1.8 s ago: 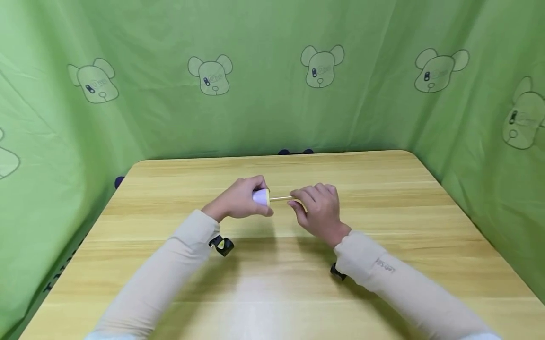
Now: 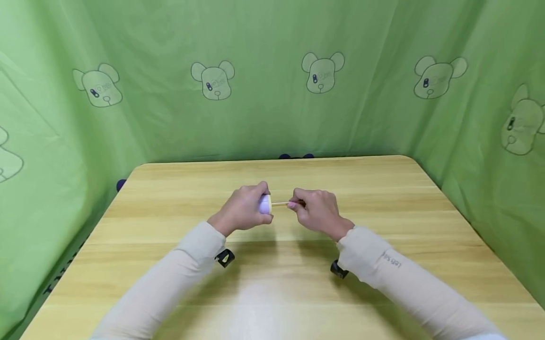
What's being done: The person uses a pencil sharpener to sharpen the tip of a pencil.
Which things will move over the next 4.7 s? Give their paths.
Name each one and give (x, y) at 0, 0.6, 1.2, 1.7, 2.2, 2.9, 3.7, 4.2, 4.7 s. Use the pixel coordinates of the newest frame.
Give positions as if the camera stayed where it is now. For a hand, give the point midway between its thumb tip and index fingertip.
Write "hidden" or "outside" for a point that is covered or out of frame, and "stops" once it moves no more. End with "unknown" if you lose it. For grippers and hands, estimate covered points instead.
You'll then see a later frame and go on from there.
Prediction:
purple pencil sharpener: (265, 205) (267, 206) (269, 210) (272, 216) (269, 211) (264, 203) (264, 206) (268, 211) (266, 207)
yellow pencil: (290, 202) (291, 204) (292, 208) (295, 217) (294, 211) (292, 203) stops
right hand: (304, 204) (306, 207) (308, 210) (312, 215) (304, 214) (305, 198) (301, 206) (304, 211) (298, 208)

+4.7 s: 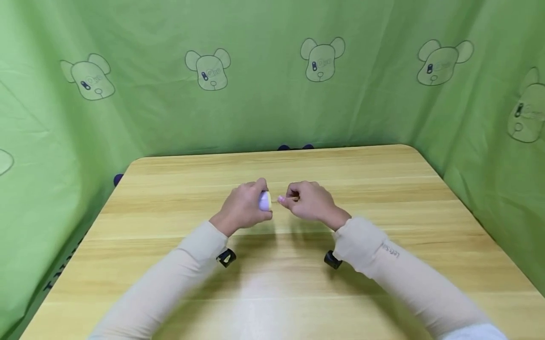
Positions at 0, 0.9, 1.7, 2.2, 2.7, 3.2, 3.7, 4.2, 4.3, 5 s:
right hand: (298, 202) (301, 191) (308, 200) (304, 201) (303, 205) (298, 200) (303, 194) (306, 197) (306, 199) (303, 206)

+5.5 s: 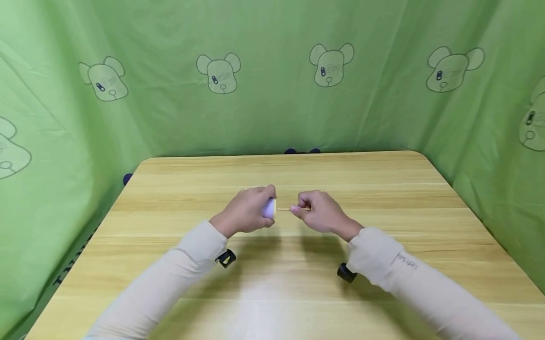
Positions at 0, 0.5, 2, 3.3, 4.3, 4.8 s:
purple pencil sharpener: (269, 209) (266, 200) (268, 204) (270, 196) stops
yellow pencil: (295, 209) (293, 199) (294, 201) (298, 198) stops
right hand: (310, 210) (307, 198) (308, 202) (310, 194) (305, 197) (311, 196)

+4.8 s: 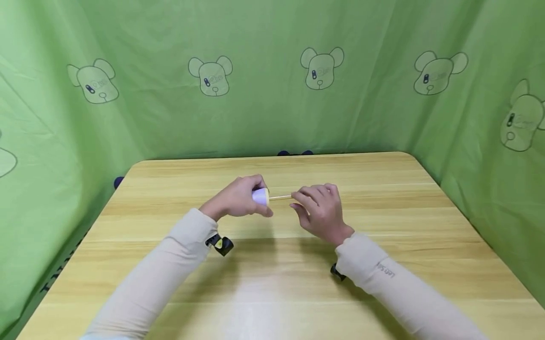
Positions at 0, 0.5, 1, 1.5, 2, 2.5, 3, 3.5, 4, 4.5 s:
yellow pencil: (288, 196) (289, 203) (289, 207) (289, 206) (287, 200) (288, 195) (290, 199) (288, 200) (290, 203) (290, 207)
right hand: (303, 196) (307, 200) (304, 204) (301, 207) (295, 202) (301, 196) (304, 195) (302, 197) (306, 202) (303, 206)

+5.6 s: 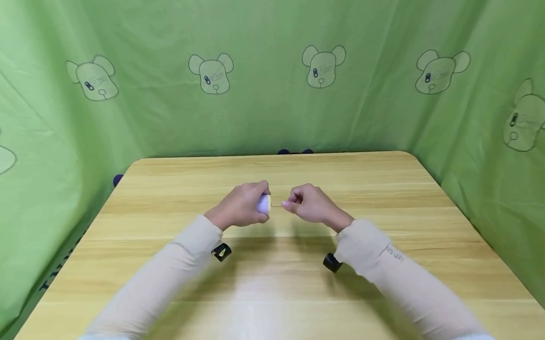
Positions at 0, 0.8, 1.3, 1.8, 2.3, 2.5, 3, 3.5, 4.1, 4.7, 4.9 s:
yellow pencil: (288, 205) (288, 202) (288, 204) (292, 204) (290, 194) (290, 194) (291, 195) (291, 199) (291, 198) (292, 196) (291, 192)
right hand: (300, 207) (304, 198) (303, 202) (305, 204) (301, 194) (303, 192) (304, 192) (310, 197) (301, 197) (298, 196) (302, 190)

